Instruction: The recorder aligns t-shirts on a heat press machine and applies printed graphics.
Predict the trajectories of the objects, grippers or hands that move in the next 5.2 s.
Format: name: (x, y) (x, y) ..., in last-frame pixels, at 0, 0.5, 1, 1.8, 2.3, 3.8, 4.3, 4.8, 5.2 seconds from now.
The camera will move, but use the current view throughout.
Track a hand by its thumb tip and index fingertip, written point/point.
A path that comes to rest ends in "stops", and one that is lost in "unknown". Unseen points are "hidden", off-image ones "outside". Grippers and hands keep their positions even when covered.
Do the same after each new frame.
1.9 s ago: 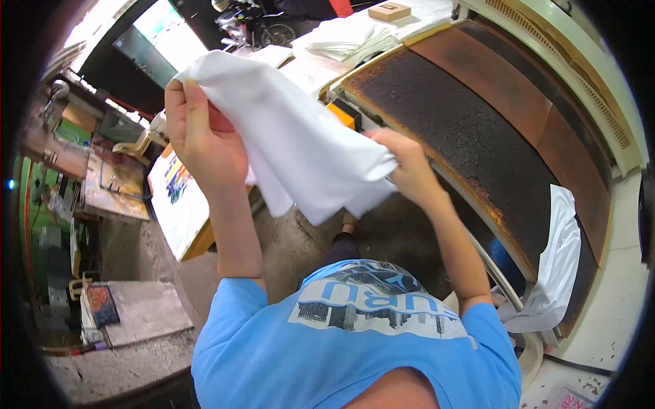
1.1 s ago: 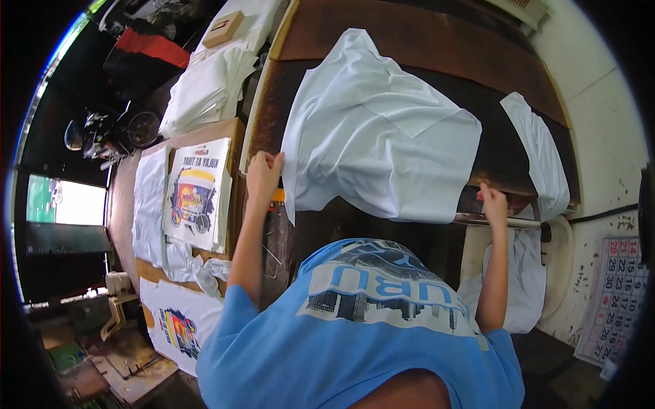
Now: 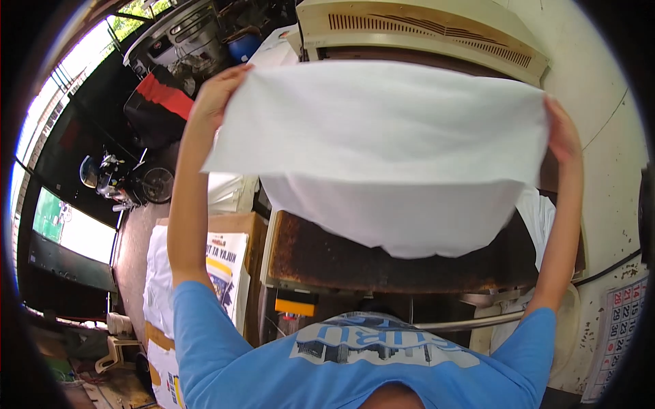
white t-shirt panel: (384, 153) (391, 44) (387, 133) (388, 155) stops
white t-shirt panel: (536, 220) (536, 220) (536, 220) (536, 220) (536, 220) (538, 241) (569, 296) (581, 226) (564, 198)
left hand: (245, 73)/(253, 68) (261, 32)/(263, 25) (303, 139)/(302, 131) (295, 196)/(297, 192) (282, 211)/(280, 204) (519, 293)/(510, 279) (557, 307)/(555, 303) (608, 199)/(596, 157) (596, 146)/(562, 66)
right hand: (546, 98)/(537, 93) (521, 54)/(515, 51) (476, 147)/(475, 152) (484, 205)/(487, 214) (509, 245)/(510, 246) (555, 295)/(556, 293) (605, 303)/(601, 299) unknown

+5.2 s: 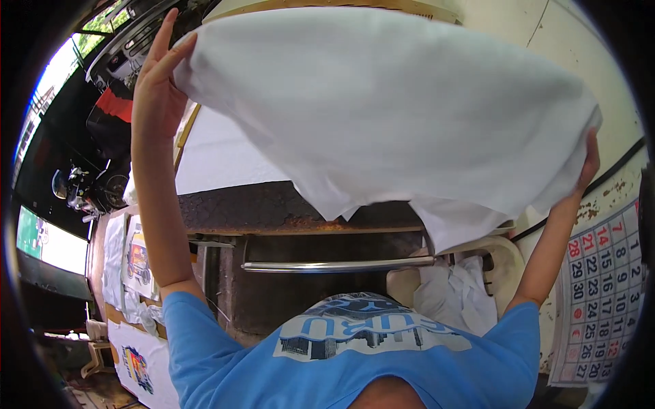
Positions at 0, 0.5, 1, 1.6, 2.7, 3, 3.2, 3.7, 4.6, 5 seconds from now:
white t-shirt panel: (394, 112) (405, 95) (414, 23) (406, 110) (401, 122) (403, 115) stops
printed transfer sheet: (138, 258) (138, 258) (138, 258) (138, 258) (138, 258) (138, 258) (138, 258) (138, 258) (138, 255) (122, 258)
left hand: (187, 44)/(182, 20) outside outside (349, 114)/(341, 104) (337, 170)/(333, 166) (283, 225)/(278, 217) (235, 284)/(231, 277) (192, 350)/(188, 346) (159, 298)/(157, 295) (128, 273)/(129, 270)
right hand: (585, 127)/(570, 106) (556, 55)/(540, 45) (528, 32)/(522, 26) (477, 120)/(475, 121) (495, 169)/(497, 167) (451, 168)/(451, 162) (377, 185)/(373, 180) (247, 226)/(242, 227) (211, 178)/(205, 178) (171, 221)/(169, 220)

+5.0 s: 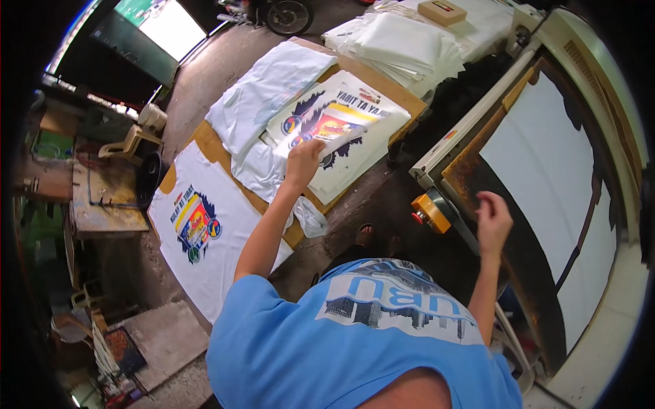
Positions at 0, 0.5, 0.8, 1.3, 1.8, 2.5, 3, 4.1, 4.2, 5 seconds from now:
printed transfer sheet: (333, 125) (411, 114) (486, 122) (558, 167) (563, 178) (561, 156) stops
printed transfer sheet: (348, 158) (348, 158) (348, 158) (348, 158) (348, 158) (348, 158) (348, 158) (348, 158) (348, 158) (335, 122)
left hand: (320, 147)/(323, 144) (409, 64)/(412, 58) (518, 64)/(520, 57) (524, 146)/(527, 143) (544, 166)/(548, 166) (532, 143)/(531, 139) (531, 144)/(528, 140) (509, 134)/(509, 129) (472, 120)/(474, 115) (335, 175)/(331, 162)
right hand: (487, 201)/(484, 196) (421, 184)/(369, 193) (522, 175)/(508, 156) (574, 197)/(577, 203) (561, 228)/(563, 226) (572, 205)/(574, 204) (569, 208)/(573, 208) (572, 228)/(571, 231) (571, 243)/(570, 246) (537, 248)/(536, 251)

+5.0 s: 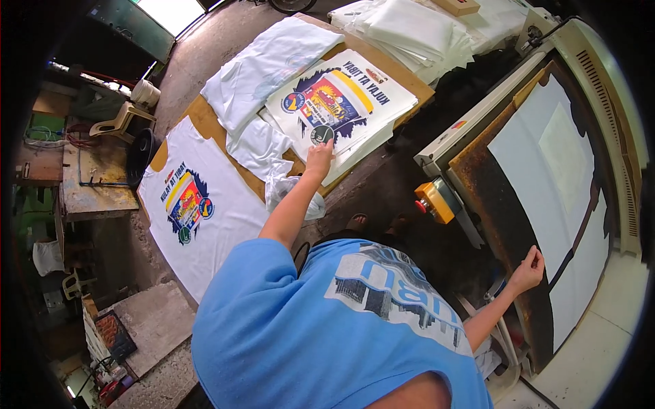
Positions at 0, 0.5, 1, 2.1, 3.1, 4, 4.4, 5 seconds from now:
printed transfer sheet: (338, 102) (337, 104) (340, 102) (528, 381) (588, 329) (589, 285) (593, 279) (594, 282)
left hand: (334, 157)/(330, 143) (331, 152)/(326, 147) (328, 150)/(327, 149) (543, 359)/(546, 355) (572, 303)/(569, 299) (574, 266)/(574, 262) stops
right hand: (536, 247)/(534, 250) (530, 250)/(528, 252) (520, 253)/(518, 256) (500, 348)/(495, 321) (568, 352)/(573, 348) (574, 307)/(575, 305) stops

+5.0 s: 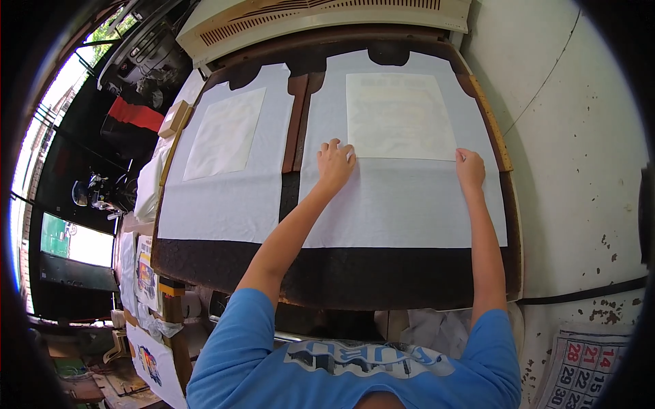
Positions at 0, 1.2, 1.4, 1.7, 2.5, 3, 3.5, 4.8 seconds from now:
printed transfer sheet: (398, 117) (391, 118) (385, 119) (375, 121) (375, 121) (375, 121) (375, 121) hidden
sliding heat press tray with metal handle: (317, 172) (317, 172) (317, 172) (317, 172) (295, 180) (297, 167) (298, 130) (304, 65)
left hand: (351, 156)/(349, 147) (338, 243)/(340, 228) (278, 296)/(278, 285) (239, 326)/(237, 317) (246, 306)/(247, 304) (248, 289)/(249, 288) (252, 227)/(252, 225) (215, 213)/(222, 226)
right hand: (459, 153)/(462, 150) (396, 155)/(400, 142) (374, 157)/(382, 144) (371, 161)/(379, 146) (365, 323)/(366, 317) (365, 305)/(366, 298) (366, 234)/(367, 232) (306, 115)/(312, 107)

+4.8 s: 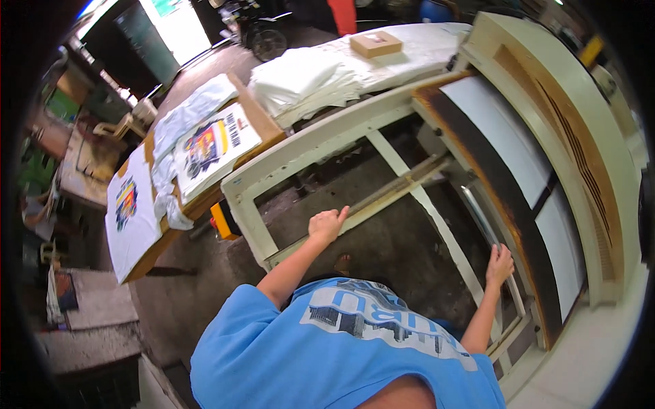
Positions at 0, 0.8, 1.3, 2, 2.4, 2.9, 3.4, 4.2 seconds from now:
sliding heat press tray with metal handle: (532, 199) (515, 133) (515, 132) (517, 142) (518, 152) (520, 147) (523, 141) (523, 141)
left hand: (347, 211)/(335, 221) (346, 209)/(338, 219) (340, 205)/(326, 220) (333, 210)/(320, 226) (333, 208)/(320, 222) (330, 212)/(319, 227) (336, 208)/(325, 224) (323, 212)/(311, 224)
right hand: (495, 247)/(502, 244) (526, 202)/(533, 204) (534, 180)/(541, 188) (532, 174)/(538, 180) (535, 181)/(542, 184) unknown

